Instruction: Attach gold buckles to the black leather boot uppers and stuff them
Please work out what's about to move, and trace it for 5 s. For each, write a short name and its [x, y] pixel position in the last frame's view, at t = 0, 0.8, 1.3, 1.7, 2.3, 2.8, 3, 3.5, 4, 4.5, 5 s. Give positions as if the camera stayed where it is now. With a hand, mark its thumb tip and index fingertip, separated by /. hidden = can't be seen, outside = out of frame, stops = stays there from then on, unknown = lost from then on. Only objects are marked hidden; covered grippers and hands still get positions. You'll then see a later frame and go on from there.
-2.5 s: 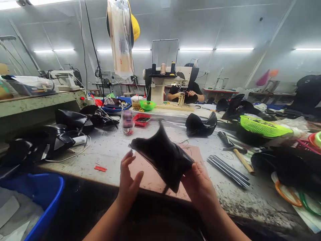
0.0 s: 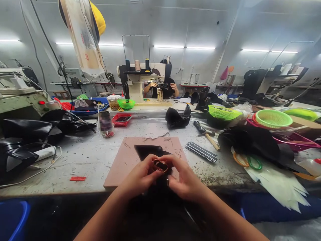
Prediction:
black leather boot upper with gold buckle: [153, 161] [144, 161] [153, 155] [152, 154] [154, 154] [156, 154] [153, 155] [149, 160] [153, 155] stops
left hand: [162, 170]/[161, 165] [145, 177]/[151, 174] [155, 178]/[155, 178] [154, 173]/[154, 170] [155, 174]/[156, 174] [161, 183]/[162, 184] [166, 188]/[165, 191] [169, 192]/[168, 202] [162, 180]/[163, 182] [158, 177]/[162, 179] [163, 179]/[163, 186]
right hand: [166, 175]/[160, 163] [170, 180]/[160, 177] [176, 155]/[167, 157] [162, 179]/[162, 181] [165, 181]/[161, 185] [170, 175]/[164, 170] [170, 178]/[155, 160] [168, 176]/[154, 165] [168, 172]/[173, 171] [166, 174]/[165, 163] [167, 170]/[164, 164]

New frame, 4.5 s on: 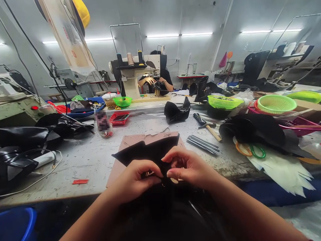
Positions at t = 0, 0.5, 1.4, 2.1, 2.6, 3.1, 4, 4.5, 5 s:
left hand: [159, 179]/[163, 180] [163, 180]/[165, 187] [157, 171]/[156, 171] [159, 175]/[158, 175] [158, 176]/[158, 176] [154, 183]/[152, 177] [154, 186]/[154, 177] [156, 182]/[161, 175] [156, 176]/[158, 173]
right hand: [166, 176]/[165, 162] [167, 171]/[163, 164] [159, 174]/[159, 166] [162, 183]/[157, 167] [160, 179]/[159, 173] [155, 181]/[158, 173] [166, 187]/[158, 178] [163, 176]/[159, 176] [156, 189]/[167, 200]

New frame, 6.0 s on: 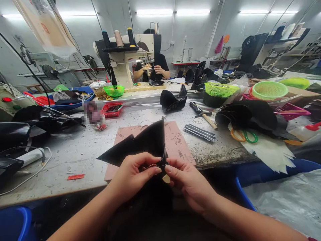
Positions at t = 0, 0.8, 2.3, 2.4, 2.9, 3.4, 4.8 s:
black leather boot upper with gold buckle: [144, 147] [145, 147] [148, 147] [149, 145] [151, 143] [154, 143] [154, 138]
left hand: [160, 168]/[161, 163] [161, 167]/[161, 165] [163, 168]/[165, 164] [163, 164]/[165, 161] [165, 160]/[165, 158] [165, 158]/[165, 158] [164, 149]/[161, 153]
right hand: [162, 168]/[161, 165] [166, 174]/[163, 167] [168, 173]/[169, 170] [167, 171]/[169, 169] [166, 164]/[170, 168] [170, 165]/[169, 170] [164, 145]/[166, 148]

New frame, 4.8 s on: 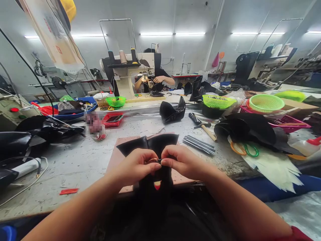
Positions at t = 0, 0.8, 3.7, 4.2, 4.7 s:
black leather boot upper with gold buckle: [150, 153] [158, 158] [138, 163] [137, 160] [136, 158]
white paper insert: [152, 129] [152, 129] [155, 122] [175, 159] [173, 160]
left hand: [161, 165]/[158, 169] [123, 163]/[127, 159] [154, 167]/[150, 156] [152, 161]/[150, 151] [152, 162]/[152, 153]
right hand: [161, 161]/[163, 164] [162, 159]/[161, 156] [158, 119]/[156, 120] [186, 148]/[187, 139] [178, 166]/[171, 158]

